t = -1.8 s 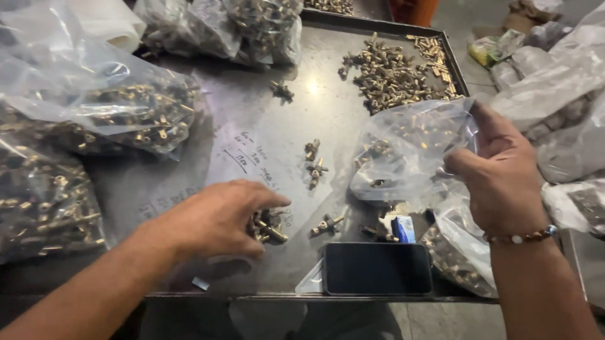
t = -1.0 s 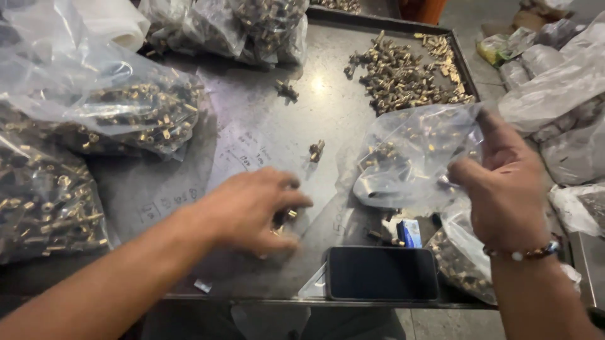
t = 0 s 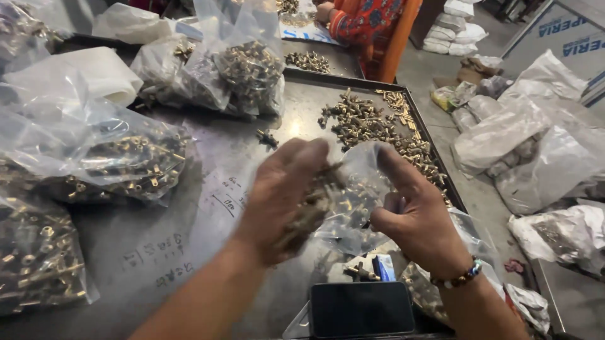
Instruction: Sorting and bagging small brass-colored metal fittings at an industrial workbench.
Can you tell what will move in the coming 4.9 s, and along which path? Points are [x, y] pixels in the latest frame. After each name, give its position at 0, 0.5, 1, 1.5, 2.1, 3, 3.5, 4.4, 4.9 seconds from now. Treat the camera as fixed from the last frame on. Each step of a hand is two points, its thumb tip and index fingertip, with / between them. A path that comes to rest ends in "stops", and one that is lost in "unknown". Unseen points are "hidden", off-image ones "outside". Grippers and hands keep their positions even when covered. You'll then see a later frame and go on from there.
small clear plastic bag of brass fittings: [354, 203] [353, 189] [366, 187] [385, 197] [366, 189] [201, 112] [204, 121] stops
small handful of brass fittings: [312, 208] [411, 186] [399, 190] hidden hidden hidden hidden hidden hidden
brass valve fitting: [268, 139] [268, 139] [268, 139] [268, 139] [268, 139] [268, 139] [262, 142] [247, 213] [230, 263]
brass valve fitting: [289, 192] [289, 192] [289, 192] [289, 192] [289, 192] [289, 192] [289, 192] [284, 215] [281, 228]
left hand: [316, 145]/[326, 163] [438, 158]/[420, 167] [400, 197]/[385, 191] [392, 175]/[380, 174] [371, 208]/[358, 190] [153, 77]/[144, 68] [236, 217]/[237, 199] [237, 222]/[235, 218] [239, 236]/[236, 229]
right hand: [377, 214]/[386, 144] [393, 212]/[393, 167] [409, 200]/[397, 166] [400, 204]/[399, 162] [412, 181]/[405, 155] [251, 90]/[252, 43] [271, 145]/[270, 136] [271, 217]/[262, 215] [293, 231]/[282, 208]

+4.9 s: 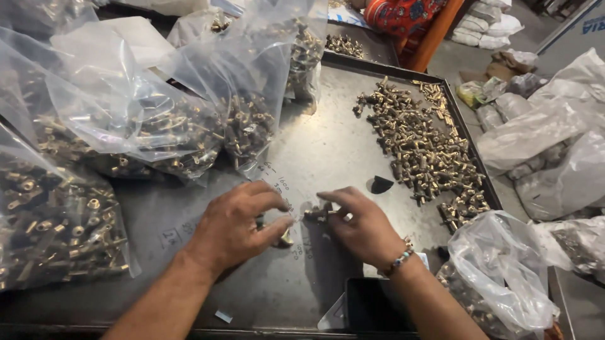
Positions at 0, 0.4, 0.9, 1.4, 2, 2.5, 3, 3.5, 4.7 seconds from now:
black round knob: [381, 184] [381, 184] [381, 184] [381, 184] [362, 187] [283, 206] [306, 250] [271, 236] [293, 243]
bunch of brass fittings: hidden hidden hidden hidden hidden hidden [388, 124] [367, 179] [388, 204]
brass valve fitting: [317, 214] [294, 209] [293, 202] [287, 204] [251, 260] [251, 260] hidden hidden hidden
left hand: [286, 221]/[283, 214] [299, 232]/[289, 218] [291, 218]/[288, 204] [288, 215]/[283, 204] [289, 215]/[283, 200] [276, 211]/[280, 194] [301, 254]/[304, 248] [254, 248]/[260, 227] [279, 246]/[284, 231]
right hand: [333, 219]/[323, 195] [303, 210]/[306, 208] [301, 208]/[301, 191] [303, 203]/[302, 201] [352, 192]/[354, 181] [350, 156]/[368, 127] [375, 134]/[386, 116] [339, 170]/[335, 160] [339, 256]/[337, 241]

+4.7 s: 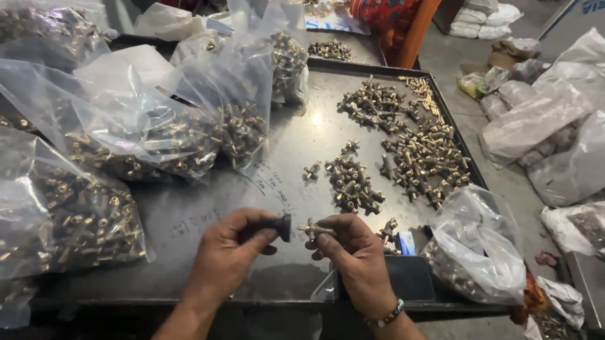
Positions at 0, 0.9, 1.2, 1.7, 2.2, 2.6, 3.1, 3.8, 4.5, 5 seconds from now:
black round knob: [283, 228] [292, 246] [222, 218] [237, 221] [274, 224] [276, 224] [279, 237] [238, 223] [298, 210] [312, 227]
brass valve fitting: [314, 230] [305, 247] [281, 226] [258, 231] [258, 231] [258, 231] [258, 231] [258, 231] hidden hidden
brass valve fitting: [312, 171] [312, 171] [312, 171] [292, 179] [302, 220] [298, 221] [293, 235] [306, 219] hidden hidden
brass valve fitting: hidden hidden hidden hidden hidden hidden hidden hidden [334, 218] [324, 233]
left hand: [271, 231]/[274, 219] [278, 254]/[279, 242] [217, 232]/[209, 222] [228, 233]/[223, 221] [267, 234]/[264, 224] [269, 234]/[265, 223] [266, 237]/[271, 233] [227, 233]/[222, 220] [291, 218]/[287, 205] [303, 235]/[304, 223]
right hand: [323, 237]/[322, 225] [311, 242]/[306, 242] [297, 220]/[296, 202] [303, 179]/[304, 176] [313, 214]/[298, 205] [313, 210]/[302, 223] [306, 226]/[295, 231] [343, 207]/[352, 192] [339, 212]/[333, 208] [330, 223]/[321, 224]

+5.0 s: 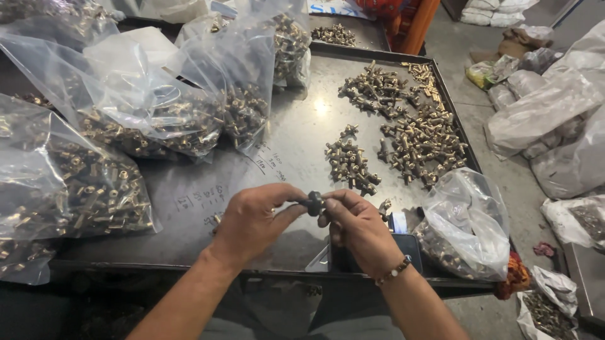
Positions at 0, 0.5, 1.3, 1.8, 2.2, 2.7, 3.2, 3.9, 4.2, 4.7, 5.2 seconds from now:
black round knob: [313, 203] [300, 210] [268, 211] [269, 209] [274, 204] [287, 211] [285, 226] [242, 205] [270, 198] [283, 208] [287, 215]
brass valve fitting: [323, 204] [321, 209] [270, 242] stops
brass valve fitting: hidden hidden [345, 175] [298, 190] [298, 190] [298, 190] [298, 190] [301, 187] [299, 188] [299, 208] [300, 218]
brass valve fitting: hidden hidden hidden [334, 190] [314, 193] [308, 210] [300, 225] [256, 205] hidden hidden hidden
left hand: [304, 210]/[306, 198] [292, 217]/[294, 207] [259, 219]/[256, 210] [262, 219]/[258, 209] [267, 213]/[262, 203] [279, 220]/[278, 207] [273, 228]/[277, 222] [233, 215]/[229, 204] [260, 208]/[258, 195] [275, 217]/[275, 203] [278, 224]/[279, 210]
right hand: [331, 202]/[322, 203] [327, 201]/[321, 220] [342, 188]/[347, 173] [335, 201]/[333, 184] [321, 194]/[324, 189] [319, 210]/[317, 207] [303, 233]/[302, 223] [303, 191]/[309, 171] [307, 198]/[311, 189] [312, 216]/[309, 207] [312, 222]/[307, 216]

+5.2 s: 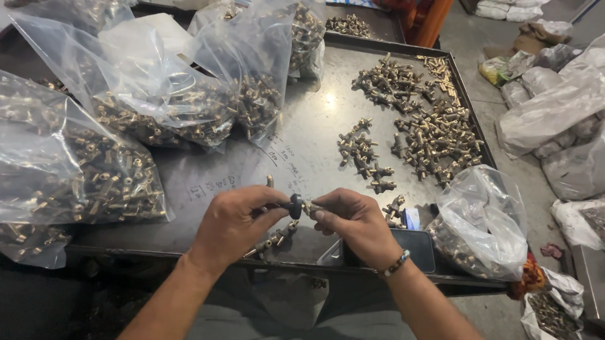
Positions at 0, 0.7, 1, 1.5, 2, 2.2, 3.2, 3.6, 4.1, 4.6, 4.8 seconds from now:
black round knob: [295, 206] [293, 211] [244, 190] [272, 197] [309, 204] [311, 206] [306, 221] [298, 217] [265, 206] [255, 196] [253, 202]
brass valve fitting: [310, 209] [310, 211] [283, 211] [283, 211] hidden hidden hidden hidden hidden hidden hidden
brass valve fitting: hidden [382, 184] [382, 184] [374, 182] [325, 207] [325, 208] [319, 221] [313, 219] [284, 218] stops
brass valve fitting: hidden hidden hidden hidden hidden hidden [382, 170] [382, 170] [382, 170] [376, 172] [326, 195]
left hand: [286, 214]/[287, 200] [285, 219]/[283, 205] [235, 197]/[232, 185] [264, 206]/[261, 194] [299, 213]/[300, 198] [301, 215]/[300, 201] [293, 223]/[298, 216] [284, 228]/[285, 214] [255, 214]/[254, 199] [246, 200]/[245, 185] [245, 203]/[246, 189]
right hand: [319, 213]/[313, 207] [314, 210]/[309, 210] [310, 205]/[313, 176] [377, 191]/[381, 185] [336, 211]/[328, 205] [335, 211]/[325, 208] [326, 226]/[319, 216] [318, 210]/[317, 229] [378, 172]/[385, 152] [373, 174]/[375, 166] [336, 200]/[332, 191]

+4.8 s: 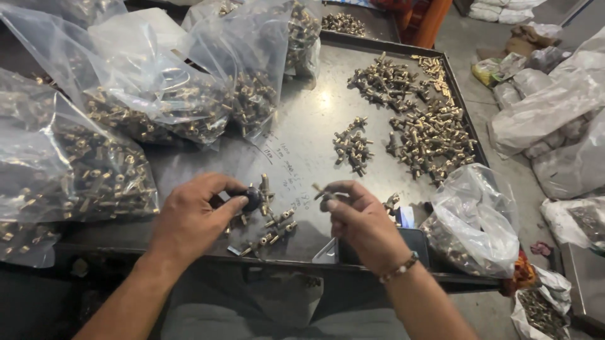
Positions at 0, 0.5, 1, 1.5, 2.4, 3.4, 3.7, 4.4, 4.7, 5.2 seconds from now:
black round knob: [250, 199] [243, 182] [284, 204] [282, 215] [252, 206] [288, 202] [297, 208] [281, 210] [245, 195] [249, 199]
brass valve fitting: [323, 194] [308, 202] [301, 206] [297, 214] hidden hidden hidden hidden hidden hidden
brass valve fitting: hidden hidden hidden hidden [356, 163] [310, 202] [315, 203] [296, 210] [283, 204] hidden
left hand: [242, 201]/[242, 186] [234, 187]/[232, 175] [272, 210]/[272, 197] [269, 215]/[275, 209] [243, 215]/[238, 203] [278, 211]/[280, 197] [284, 218]/[284, 206] [268, 222]/[271, 207] [235, 205]/[229, 193] [239, 211]/[233, 198]
right hand: [333, 198]/[329, 189] [321, 202]/[311, 212] [314, 208]/[304, 209] [303, 220]/[299, 213] [352, 168]/[364, 164] [316, 211]/[314, 200] [318, 210]/[314, 205] [306, 205]/[302, 210] [306, 178]/[308, 164] [364, 133]/[357, 122]

